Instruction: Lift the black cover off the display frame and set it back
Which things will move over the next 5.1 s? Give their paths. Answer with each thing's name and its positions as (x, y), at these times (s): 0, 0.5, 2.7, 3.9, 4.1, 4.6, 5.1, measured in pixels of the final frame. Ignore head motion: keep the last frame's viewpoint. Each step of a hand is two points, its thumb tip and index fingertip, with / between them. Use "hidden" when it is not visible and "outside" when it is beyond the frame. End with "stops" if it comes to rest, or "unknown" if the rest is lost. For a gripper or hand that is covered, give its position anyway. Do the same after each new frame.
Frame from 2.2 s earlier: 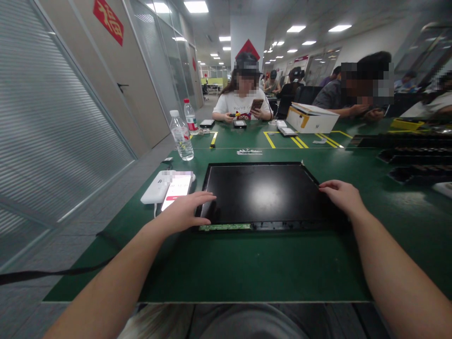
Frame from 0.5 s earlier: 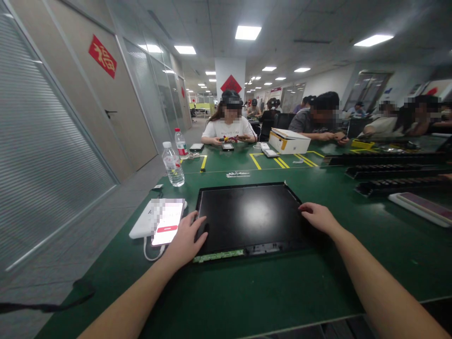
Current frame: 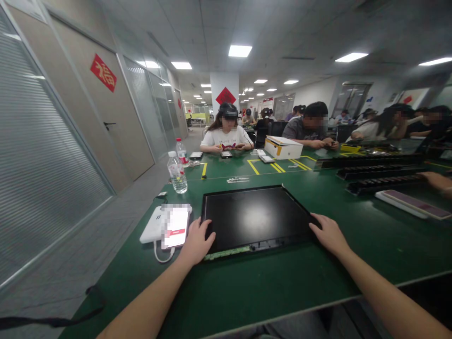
left hand: (211, 232)/(210, 223) (214, 230)/(212, 220) (214, 232)/(212, 222) (205, 228)/(205, 219) (202, 230)/(204, 219) (202, 233)/(207, 221) (208, 218)/(202, 213)

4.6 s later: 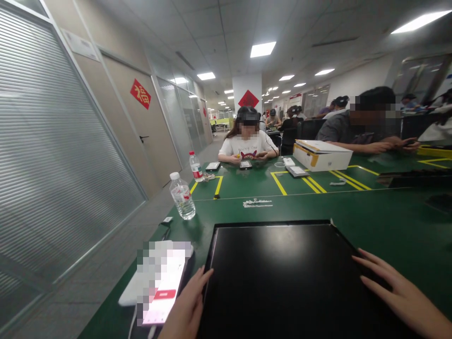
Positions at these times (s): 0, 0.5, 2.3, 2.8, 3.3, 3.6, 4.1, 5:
flat black cover panel: (282, 281) (283, 277) (329, 238) (419, 236) (444, 246) (444, 248) (444, 249) (428, 246)
black display frame with green strip: (282, 285) (285, 287) (311, 338) stops
left hand: (202, 298)/(211, 272) (209, 278)/(206, 260) unknown
right hand: (360, 276)/(351, 262) (358, 268)/(348, 255) (423, 268)/(418, 256) outside outside outside outside outside

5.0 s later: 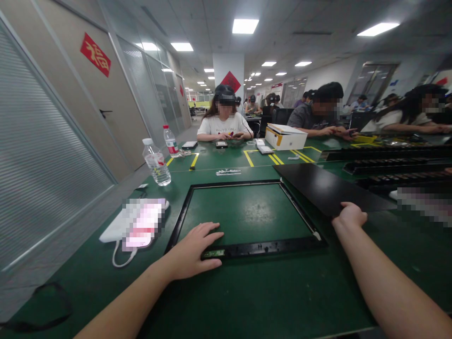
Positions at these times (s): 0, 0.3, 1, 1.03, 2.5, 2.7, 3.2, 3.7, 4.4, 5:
flat black cover panel: (329, 186) (328, 186) (310, 179) (306, 179) (230, 201) (230, 203) (238, 207) (240, 209) stops
left hand: (218, 264)/(225, 236) (218, 263)/(225, 236) (211, 235)/(216, 223) (209, 230)/(213, 220) (173, 207)/(174, 199) (175, 207)/(175, 199) (186, 212)/(186, 202) (189, 215)/(192, 207) (190, 218)/(188, 208) (190, 218)/(188, 208)
right hand: (338, 205)/(356, 207) (338, 205)/(356, 208) (329, 192)/(344, 194) (328, 192)/(342, 193) (301, 203)/(296, 196) (301, 202)/(297, 197) (303, 201)/(302, 199) (301, 203)/(302, 202) (299, 204)/(298, 204) (299, 204)/(297, 206)

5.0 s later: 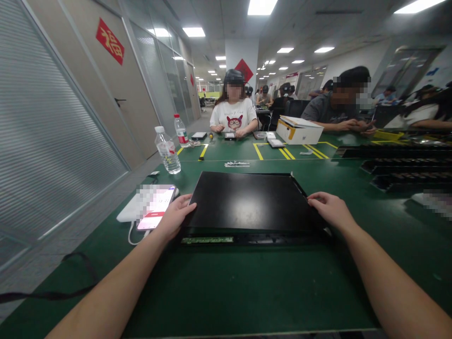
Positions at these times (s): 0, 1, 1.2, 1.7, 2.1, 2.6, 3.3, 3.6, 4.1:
left hand: (199, 205)/(197, 196) (198, 207)/(197, 200) (201, 211)/(199, 204) stops

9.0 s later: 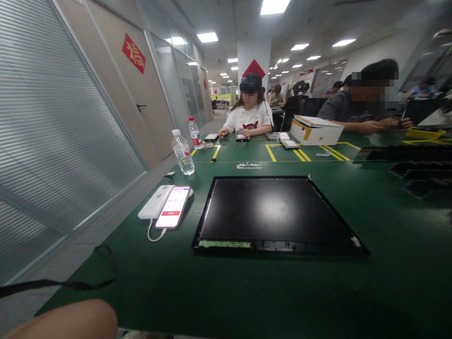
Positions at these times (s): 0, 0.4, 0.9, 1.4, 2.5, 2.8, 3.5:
flat black cover panel: (268, 207) (268, 207) (268, 207) (267, 206) (265, 201) (264, 203) (258, 204)

